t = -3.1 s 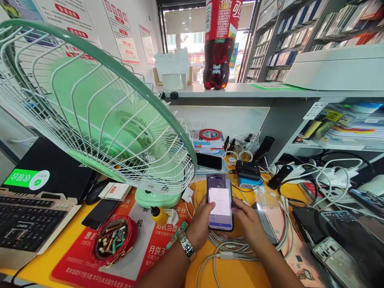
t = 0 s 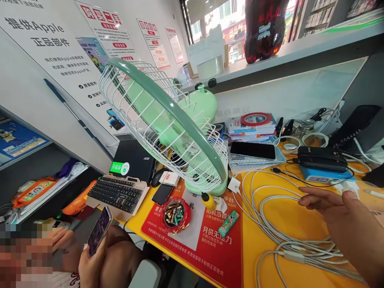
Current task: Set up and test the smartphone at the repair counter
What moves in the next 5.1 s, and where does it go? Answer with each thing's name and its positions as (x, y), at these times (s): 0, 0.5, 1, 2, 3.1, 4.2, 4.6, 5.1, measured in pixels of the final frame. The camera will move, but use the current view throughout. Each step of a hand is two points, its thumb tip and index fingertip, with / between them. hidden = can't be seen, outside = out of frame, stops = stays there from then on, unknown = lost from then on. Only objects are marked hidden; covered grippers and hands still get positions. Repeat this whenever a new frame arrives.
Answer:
smartphone in dark case: hidden (291, 200) (277, 196) (277, 197) (279, 208) (286, 211) (286, 210) (294, 205)
right hand: (341, 189)/(310, 197) (328, 192)/(299, 197) (297, 199)/(279, 192) (292, 206)/(280, 192) (297, 199)/(278, 197) (303, 199)/(287, 201) (302, 198)/(288, 203) (313, 196)/(300, 199)

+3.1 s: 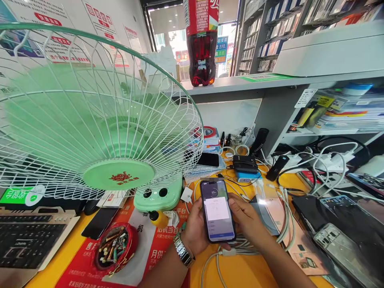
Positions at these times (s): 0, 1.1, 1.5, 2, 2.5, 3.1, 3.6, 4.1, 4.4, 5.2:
smartphone in dark case: (217, 210) (222, 211) (222, 211) (227, 205) (223, 203) (216, 197) stops
left hand: (202, 197)/(227, 201) (204, 195)/(208, 200) (205, 195)/(207, 201) (226, 221)/(224, 195) (225, 229)/(215, 188) (212, 218)/(207, 183) (211, 218)/(209, 184) (211, 219)/(210, 185) (211, 218)/(210, 187) (210, 222)/(208, 184)
right hand: (228, 200)/(216, 200) (232, 198)/(224, 202) (231, 198)/(224, 204) (238, 195)/(231, 199) (236, 195)/(228, 196) (224, 207)/(218, 191) (218, 218)/(215, 190) (217, 219)/(215, 190) (219, 218)/(215, 189) (224, 221)/(216, 188)

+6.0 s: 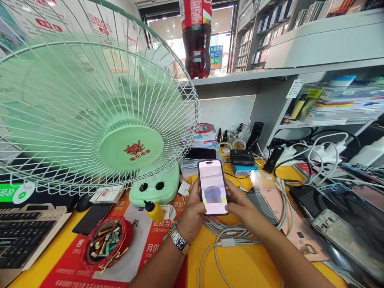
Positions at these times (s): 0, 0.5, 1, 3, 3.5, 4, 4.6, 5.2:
left hand: (211, 212)/(208, 176) (210, 212)/(207, 176) (208, 211)/(205, 174) (197, 184)/(207, 177) (196, 182)/(209, 176) (197, 184)/(211, 178) stops
right hand: (225, 208)/(214, 177) (226, 209)/(214, 178) (226, 208)/(214, 175) (216, 207)/(213, 177) (221, 210)/(213, 175) (223, 191)/(214, 182) (218, 211)/(212, 184) (224, 194)/(215, 182)

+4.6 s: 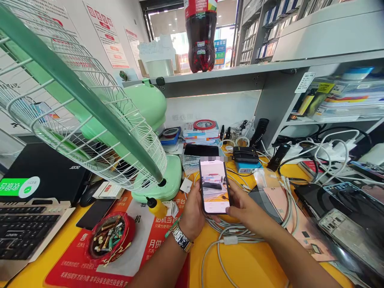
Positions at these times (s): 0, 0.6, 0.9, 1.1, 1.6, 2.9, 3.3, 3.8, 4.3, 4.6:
smartphone in dark case: (214, 186) (216, 186) (216, 186) (216, 186) (223, 190) (223, 190) (223, 190) (223, 191) (224, 191) (227, 193)
left hand: (200, 181)/(214, 178) (201, 182)/(214, 176) (201, 183)/(213, 175) (201, 183)/(214, 176) (211, 188)/(219, 179) (210, 188)/(219, 178) (210, 188)/(220, 179) (210, 188)/(220, 179) (210, 188)/(221, 180) (213, 191)/(222, 182)
right hand: (222, 208)/(215, 181) (227, 191)/(218, 180) (228, 189)/(217, 180) (226, 192)/(217, 180) (225, 189)/(222, 184) (228, 187)/(223, 185) (227, 188)/(224, 189) (227, 189)/(223, 188) (230, 186)/(224, 186) (233, 182)/(227, 187)

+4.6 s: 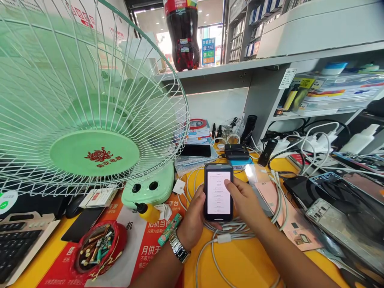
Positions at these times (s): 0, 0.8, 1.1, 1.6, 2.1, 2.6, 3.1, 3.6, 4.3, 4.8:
smartphone in dark case: (218, 192) (212, 187) (211, 187) (211, 187) (204, 187) (210, 195) (208, 195) (202, 190) (203, 192) (206, 193)
white charging cable: (230, 236) (230, 236) (230, 236) (230, 236) (230, 236) (230, 236) (230, 236) (239, 232) (253, 226) hidden
left hand: (204, 191)/(214, 180) (197, 186)/(207, 175) (197, 185)/(207, 175) (196, 185)/(207, 175) (194, 183)/(205, 178) (201, 191)/(209, 183) (197, 187)/(214, 182) (188, 181)/(210, 178) (186, 183)/(219, 189) (189, 183)/(223, 192)
right hand: (224, 180)/(219, 185) (217, 191)/(211, 185) (218, 191)/(210, 185) (217, 191)/(210, 181) (324, 227)/(316, 222) (300, 216)/(296, 216) (279, 179)/(271, 175) unknown

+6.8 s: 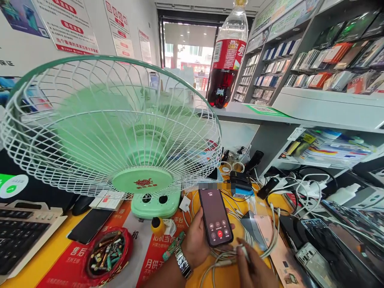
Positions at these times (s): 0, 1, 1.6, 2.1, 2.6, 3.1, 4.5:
left hand: (203, 206)/(223, 207) (225, 236)/(217, 206) (210, 225)/(211, 202) (215, 217)/(213, 203) (210, 216)/(213, 203) (214, 220)/(212, 202) (218, 246)/(214, 202)

